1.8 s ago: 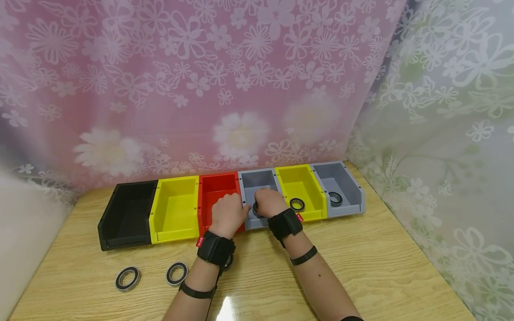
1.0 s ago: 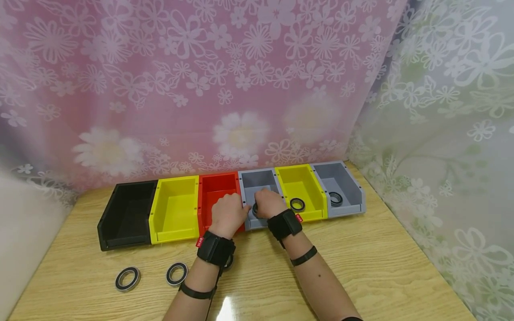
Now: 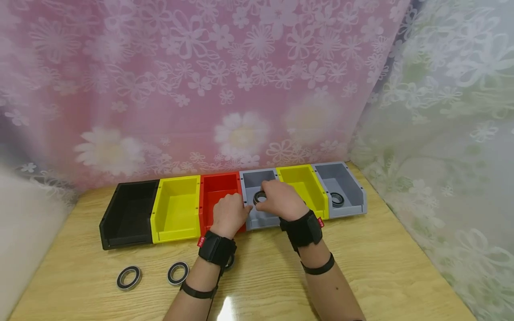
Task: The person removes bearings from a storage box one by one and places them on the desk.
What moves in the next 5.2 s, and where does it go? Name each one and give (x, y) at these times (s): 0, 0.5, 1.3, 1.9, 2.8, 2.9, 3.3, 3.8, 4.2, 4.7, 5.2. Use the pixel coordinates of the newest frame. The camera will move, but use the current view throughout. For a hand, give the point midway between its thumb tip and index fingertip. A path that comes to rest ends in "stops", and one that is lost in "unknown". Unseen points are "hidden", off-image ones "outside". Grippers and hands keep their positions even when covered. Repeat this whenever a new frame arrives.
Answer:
black and silver ring bearing: (260, 199) (262, 200) (269, 241) (270, 253) stops
right hand: (264, 202) (265, 203) (274, 245) (275, 253) (274, 254) (274, 254) (272, 244) (264, 201) (262, 191) (280, 180) (302, 174)

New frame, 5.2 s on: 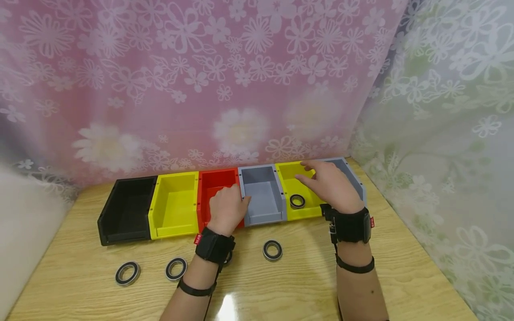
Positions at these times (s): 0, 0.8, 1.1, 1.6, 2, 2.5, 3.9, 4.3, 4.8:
black and silver ring bearing: (297, 201) (297, 201) (297, 201) (297, 201) (297, 201) (297, 201) (293, 201) (292, 199) (296, 190)
left hand: (248, 200) (286, 195) (291, 199) (292, 203) (291, 203) (287, 198) stops
right hand: (301, 171) (306, 170) (305, 171) (302, 177) (298, 181) (295, 185) (297, 203) (297, 201) (297, 193)

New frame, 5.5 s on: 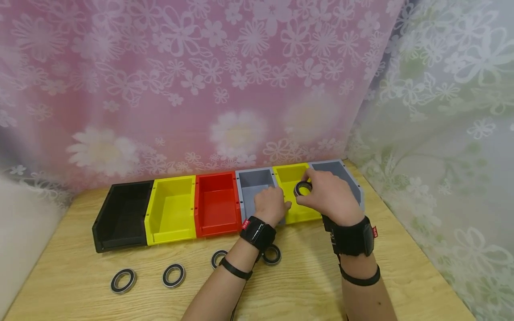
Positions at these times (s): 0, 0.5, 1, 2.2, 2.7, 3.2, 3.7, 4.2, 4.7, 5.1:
black and silver ring bearing: (304, 190) (309, 224) (307, 236) (304, 241) stops
left hand: (288, 206) (289, 205) (288, 205) (288, 206) (288, 206) (289, 206) (289, 205) (289, 207) (290, 194) (306, 190)
right hand: (305, 192) (314, 226) (313, 239) (308, 233) (302, 199) (301, 185) (308, 180) (309, 179) (314, 176) (318, 175)

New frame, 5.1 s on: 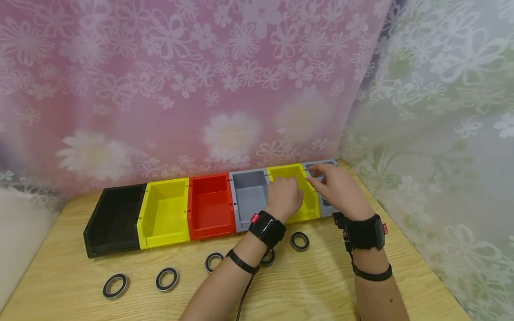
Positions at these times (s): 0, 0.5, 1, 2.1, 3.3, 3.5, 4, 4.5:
left hand: (300, 191) (304, 197) (312, 196) (322, 198) (322, 201) stops
right hand: (311, 176) (330, 166) (340, 164) (337, 165) (330, 169) (328, 174) (326, 180) (324, 186)

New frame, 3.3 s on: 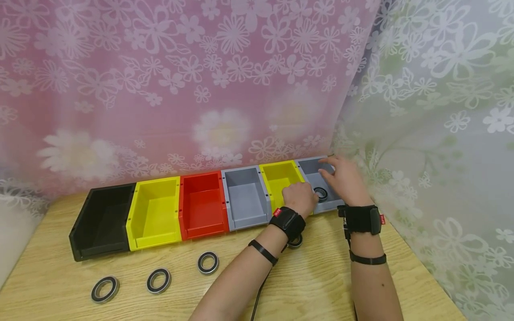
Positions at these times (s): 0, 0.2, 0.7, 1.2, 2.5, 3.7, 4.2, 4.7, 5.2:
right hand: (322, 166) (321, 171) (318, 177) (317, 183) (318, 191) (319, 193) (321, 189) stops

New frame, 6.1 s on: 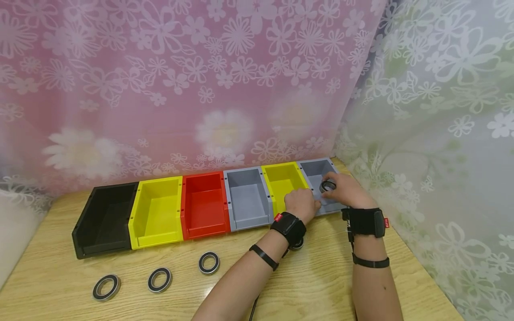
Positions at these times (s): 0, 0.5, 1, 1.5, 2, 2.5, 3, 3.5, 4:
black and silver ring bearing: (328, 186) (330, 183) (330, 186) (328, 188) (325, 193) (315, 194) (319, 207) (327, 227) (328, 239)
right hand: (324, 188) (324, 184) (324, 188) (323, 190) (319, 195) (310, 195) (313, 208) (319, 230) (324, 243)

